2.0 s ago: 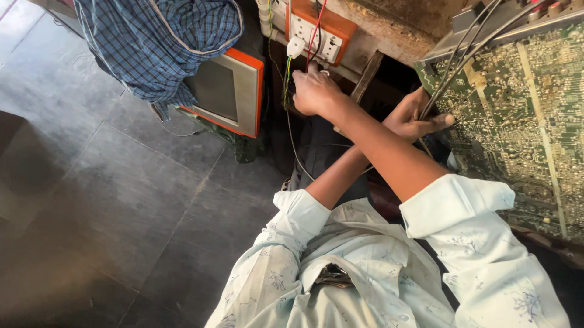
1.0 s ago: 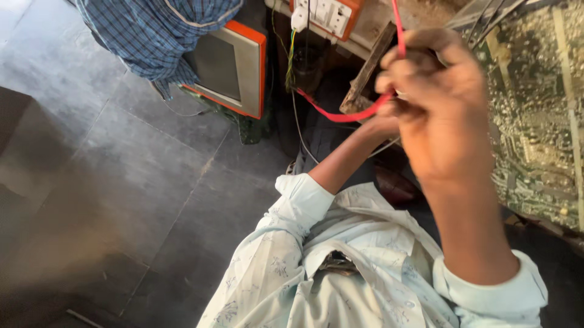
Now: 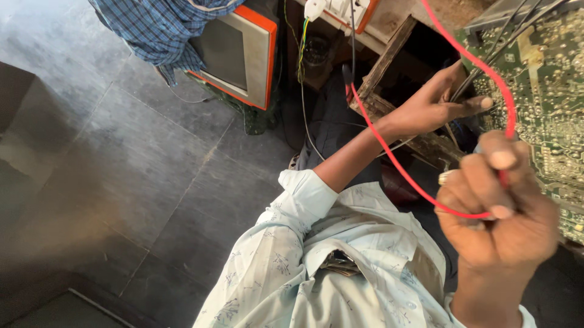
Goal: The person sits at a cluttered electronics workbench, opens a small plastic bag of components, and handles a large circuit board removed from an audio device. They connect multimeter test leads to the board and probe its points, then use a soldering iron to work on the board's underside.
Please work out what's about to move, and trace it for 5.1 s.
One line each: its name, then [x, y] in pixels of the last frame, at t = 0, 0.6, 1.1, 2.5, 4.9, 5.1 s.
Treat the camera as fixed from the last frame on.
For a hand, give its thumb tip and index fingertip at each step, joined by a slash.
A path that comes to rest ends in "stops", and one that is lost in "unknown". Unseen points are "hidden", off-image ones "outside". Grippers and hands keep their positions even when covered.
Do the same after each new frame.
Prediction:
large green circuit board: [543, 105] [544, 99] [548, 101] [500, 131] [435, 94] [433, 87]
red multimeter probe with lead: [349, 87] [340, 89] [331, 147] [387, 216] [374, 180] [374, 180]
left hand: [490, 108]/[496, 61] [489, 108]/[495, 58] [479, 108]/[485, 66] [433, 119]/[439, 100] [382, 98]/[392, 53] [388, 93]/[395, 60]
right hand: [528, 159]/[502, 176] [498, 155]/[478, 146] outside/[566, 243] [416, 307]/[409, 291] outside outside

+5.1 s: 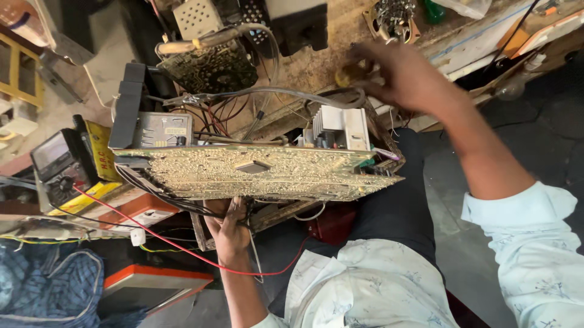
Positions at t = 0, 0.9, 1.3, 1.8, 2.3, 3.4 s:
large green circuit board: [255, 170] [294, 147] [303, 138] [318, 137] [363, 170] [261, 162]
small round yellow flux tin: [351, 75] [338, 90] hidden hidden hidden hidden
left hand: [238, 204]/[220, 188] [256, 191]/[251, 192] [256, 192]/[241, 177] [251, 191]/[239, 177] [255, 196]/[250, 198] [238, 203]/[222, 191]
right hand: [362, 85]/[353, 54] [390, 163]/[392, 148] [393, 152]/[395, 137] [399, 153]/[401, 141] [418, 168]/[418, 164] [312, 235]/[302, 226]

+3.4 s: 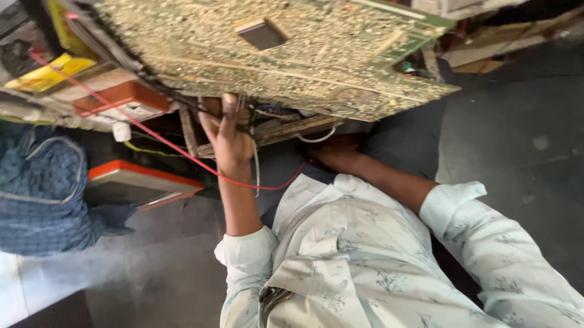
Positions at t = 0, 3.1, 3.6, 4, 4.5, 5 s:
large green circuit board: [265, 55] [271, 54] [358, 14] outside outside outside
red multimeter probe with lead: [308, 161] [400, 76] [527, 126] [301, 130] [240, 104] [238, 99]
left hand: [231, 102]/[213, 85] [239, 99]/[217, 83] [257, 81]/[242, 61] [265, 68]/[253, 48] [269, 58]/[257, 38] [262, 59]/[253, 38]
right hand: [308, 154]/[298, 144] outside [551, 130]/[553, 90] [338, 125]/[337, 103] [291, 85]/[285, 83] [290, 84]/[279, 87]

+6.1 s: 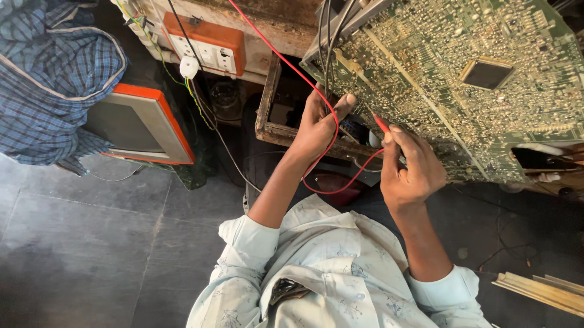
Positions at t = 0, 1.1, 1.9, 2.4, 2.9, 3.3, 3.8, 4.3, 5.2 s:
right hand: [390, 133]/[397, 129] [393, 137]/[395, 142] [403, 132]/[411, 133] [390, 140]/[399, 129] [392, 126]/[393, 123] [387, 129]/[388, 122] [390, 127]/[392, 130] [388, 125]/[387, 131] [385, 130]/[386, 135]

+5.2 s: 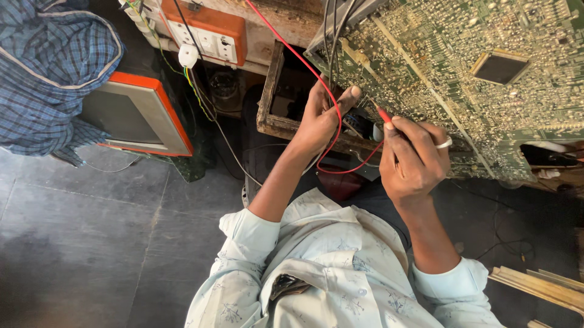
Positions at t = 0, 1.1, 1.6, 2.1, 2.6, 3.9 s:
large green circuit board: [470, 84] [470, 82] [469, 84] [468, 84] [467, 83] [378, 81]
red multimeter probe with lead: [386, 118] [389, 117] [386, 121] [385, 120] [384, 121] [378, 213]
left hand: [355, 94]/[351, 70] [356, 92]/[352, 71] [354, 95]/[349, 70] [354, 96]/[347, 69] [354, 95]/[347, 68] [318, 98]/[310, 82]
right hand: [387, 124]/[388, 129] [390, 124]/[392, 129] [388, 129]/[391, 129] [390, 127]/[395, 120] [390, 129]/[394, 123] [422, 233]/[412, 218]

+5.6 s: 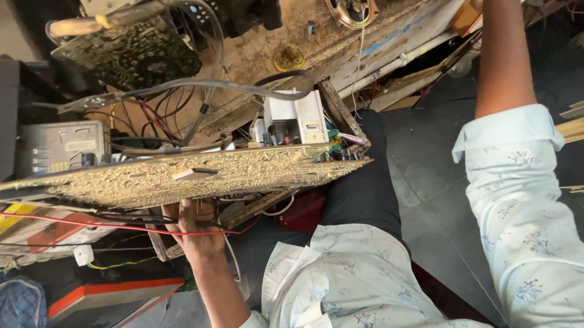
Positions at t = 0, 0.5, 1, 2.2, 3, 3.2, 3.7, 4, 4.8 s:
large green circuit board: [187, 178] [187, 175] [197, 172] [209, 166] [216, 163] [219, 157] [268, 121] [279, 102] [260, 106]
black-handled soldering iron: hidden hidden hidden hidden hidden outside [522, 56] [464, 127] [268, 203]
left hand: [191, 201]/[175, 188] [189, 201]/[174, 186] [191, 200]/[177, 187] [195, 198]/[177, 181] [198, 197]/[180, 183] [200, 194]/[183, 181] [215, 181]/[209, 178] [218, 172]/[203, 152] [213, 168]/[200, 150]

